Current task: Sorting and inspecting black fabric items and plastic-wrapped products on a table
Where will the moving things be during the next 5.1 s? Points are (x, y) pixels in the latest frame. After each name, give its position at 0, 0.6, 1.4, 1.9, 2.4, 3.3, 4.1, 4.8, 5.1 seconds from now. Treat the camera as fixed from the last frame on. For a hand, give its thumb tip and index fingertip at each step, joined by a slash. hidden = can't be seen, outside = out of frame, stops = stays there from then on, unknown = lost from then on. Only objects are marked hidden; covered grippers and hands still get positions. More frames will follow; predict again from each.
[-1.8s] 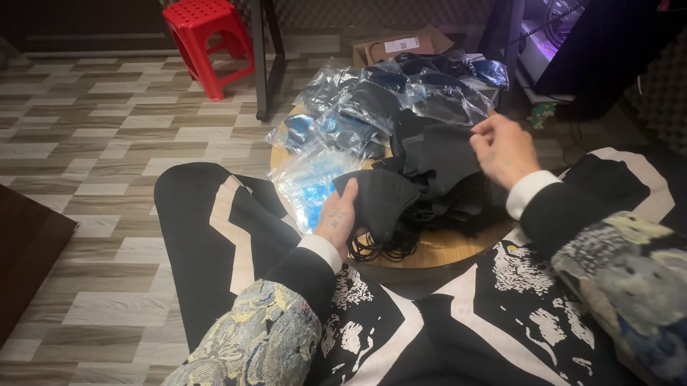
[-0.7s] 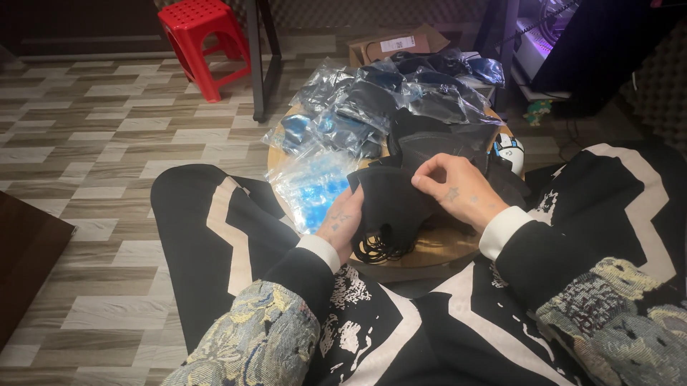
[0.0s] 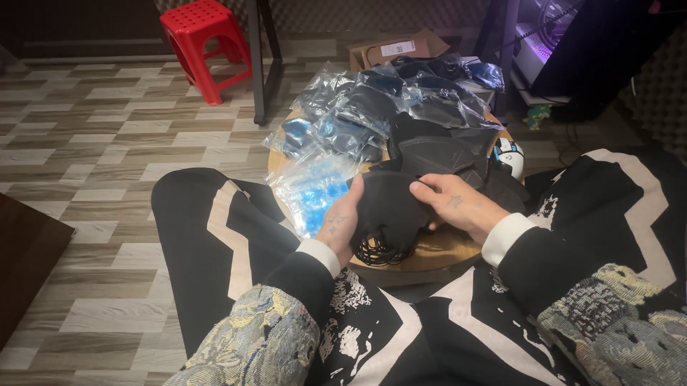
black face mask: hidden hidden (426, 158) (428, 157) (436, 161) (389, 194) (387, 198) stops
left hand: (371, 163)/(373, 188) (349, 164)/(378, 160) (362, 188)/(363, 200) (366, 186)/(366, 198) (362, 184)/(362, 197) (383, 173)/(385, 191) (341, 160)/(369, 157) (344, 163)/(378, 162) (382, 174)/(386, 182)
right hand: (409, 186)/(407, 192) (405, 188)/(400, 198) (437, 165)/(442, 154) (443, 178)/(455, 145) (462, 144)/(461, 140) (418, 190)/(421, 186) (411, 185)/(406, 197) (409, 181)/(401, 192) (413, 178)/(405, 188)

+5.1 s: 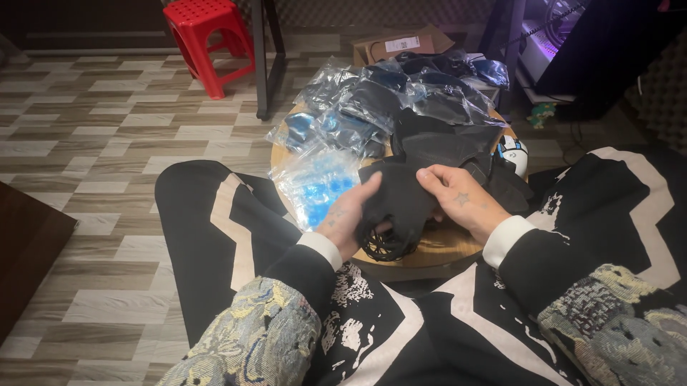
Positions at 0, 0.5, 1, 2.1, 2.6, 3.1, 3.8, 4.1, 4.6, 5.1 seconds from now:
stack of black face masks: (395, 204) (384, 201) (384, 201) (380, 201) (386, 210) (395, 204) (393, 204) (391, 203) (382, 205) (382, 202)
black face mask: hidden (428, 155) (432, 155) (466, 148) (389, 192) (395, 195) (394, 195) (392, 195) hidden hidden
left hand: (387, 169)/(391, 178) (363, 179)/(365, 189) (365, 181)/(365, 190) (355, 182)/(368, 187) (385, 172)/(382, 182) (372, 151)/(382, 176) (352, 157)/(383, 154) (374, 157)/(387, 174) (365, 183)/(366, 196) (366, 182)/(365, 195)
right hand: (418, 174)/(410, 184) (445, 164)/(454, 150) (448, 164)/(465, 134) (504, 138)/(495, 133) (422, 192)/(423, 183) (428, 187)/(435, 183) (417, 183)/(411, 198) (416, 179)/(412, 195) (444, 168)/(451, 158) (451, 172)/(461, 149)

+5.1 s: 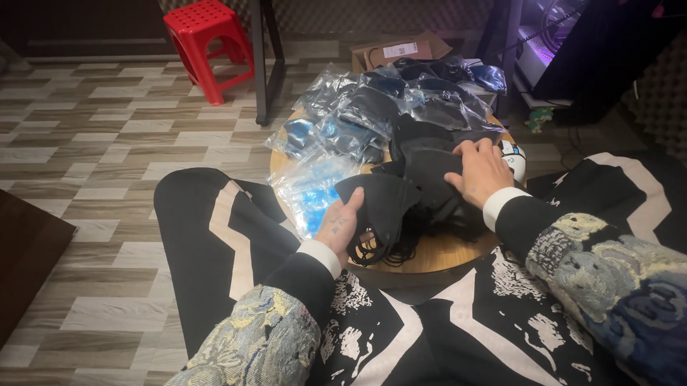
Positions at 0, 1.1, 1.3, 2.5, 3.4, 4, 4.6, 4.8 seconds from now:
black face mask: (433, 174) (388, 202) (389, 201) (391, 204) hidden hidden hidden hidden
black face mask: hidden hidden hidden (435, 162) (429, 164) (440, 168) (400, 204) (391, 204)
left hand: (364, 187)/(364, 199) (378, 171)/(381, 190) (387, 174)/(389, 195) (353, 166)/(383, 164) (373, 182)/(370, 193) (370, 184)/(366, 193) (361, 181)/(357, 191) (384, 177)/(383, 191)
right hand: (450, 176)/(459, 153) (415, 189)/(407, 183) (415, 192)/(416, 183) (413, 187)/(407, 201) (446, 172)/(455, 148) (461, 156)/(462, 150) (428, 189)/(421, 184) (413, 194)/(412, 182)

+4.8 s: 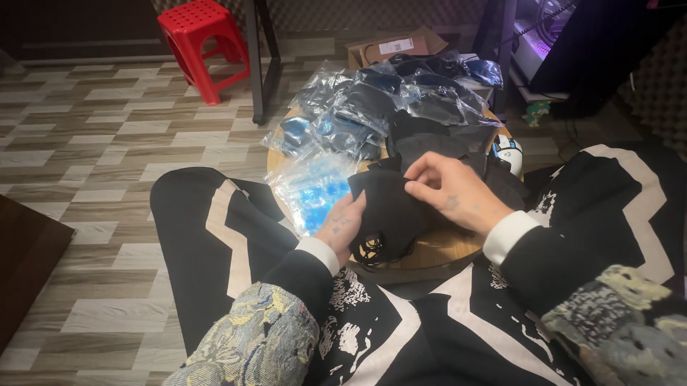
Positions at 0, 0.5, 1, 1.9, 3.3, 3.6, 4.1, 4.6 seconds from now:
stack of black face masks: (383, 212) (391, 209) (391, 207) (389, 209) (382, 206) (370, 203) (378, 213) (387, 209)
black face mask: hidden hidden hidden (430, 151) (431, 158) (447, 157) (382, 198) (388, 201)
left hand: (379, 173)/(379, 188) (372, 159)/(383, 186) (372, 165)/(371, 187) (378, 179)/(375, 191) (363, 184)/(360, 192) (339, 188)/(336, 196) (369, 167)/(367, 179) (371, 150)/(375, 182)
right hand: (410, 190)/(408, 178) (409, 186)/(412, 177) (409, 180)/(409, 186) (411, 176)/(410, 185) (455, 151)/(458, 147) (485, 139)/(481, 135) (414, 189)/(414, 179) (419, 191)/(424, 187)

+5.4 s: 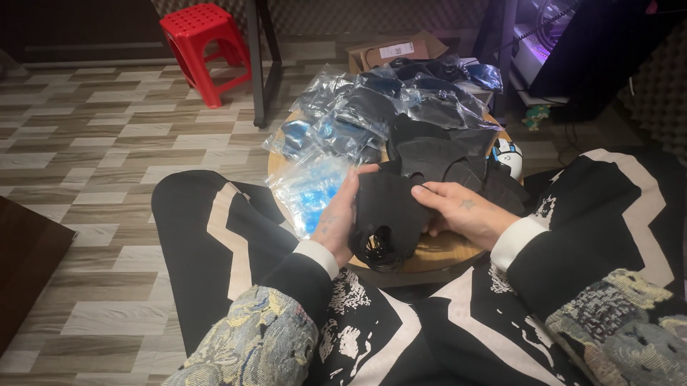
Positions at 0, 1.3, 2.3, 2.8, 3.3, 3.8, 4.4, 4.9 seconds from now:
stack of black face masks: (389, 211) (421, 189) (421, 187) (434, 163) (424, 144) (409, 168) (398, 196) (405, 195)
clear plastic bag: (309, 192) (322, 199) (324, 195) (345, 190) (378, 212) (395, 208) (398, 198) (404, 195)
left hand: (353, 170)/(377, 166) (313, 202)/(284, 204) (309, 184)/(291, 180) (340, 169)/(329, 165) (372, 185)/(362, 175) (389, 196)/(376, 180) (398, 189)/(390, 175) (373, 161)/(346, 153)
right hand: (412, 189)/(406, 206) (427, 190)/(427, 186) (427, 190)/(432, 188) (444, 166)/(446, 161) (429, 140)/(430, 131) (418, 170)/(421, 164) (409, 189)/(404, 183) (423, 196)/(427, 200)

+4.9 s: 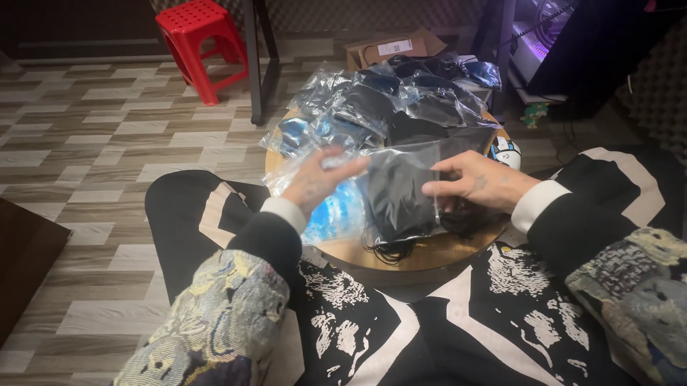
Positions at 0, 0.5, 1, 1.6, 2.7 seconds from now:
stack of black face masks: (404, 193) (402, 192) (373, 155) (399, 141) hidden
clear plastic bag: (403, 193) (404, 191) (371, 150) (396, 135) hidden
left hand: (371, 159)/(344, 151) (393, 180)/(380, 171) (352, 154)/(341, 148) (379, 168)/(380, 159) (379, 200)/(373, 194)
right hand: (421, 194)/(425, 197) (408, 191)/(409, 190) (442, 177)/(440, 178) (439, 158)/(435, 159) unknown

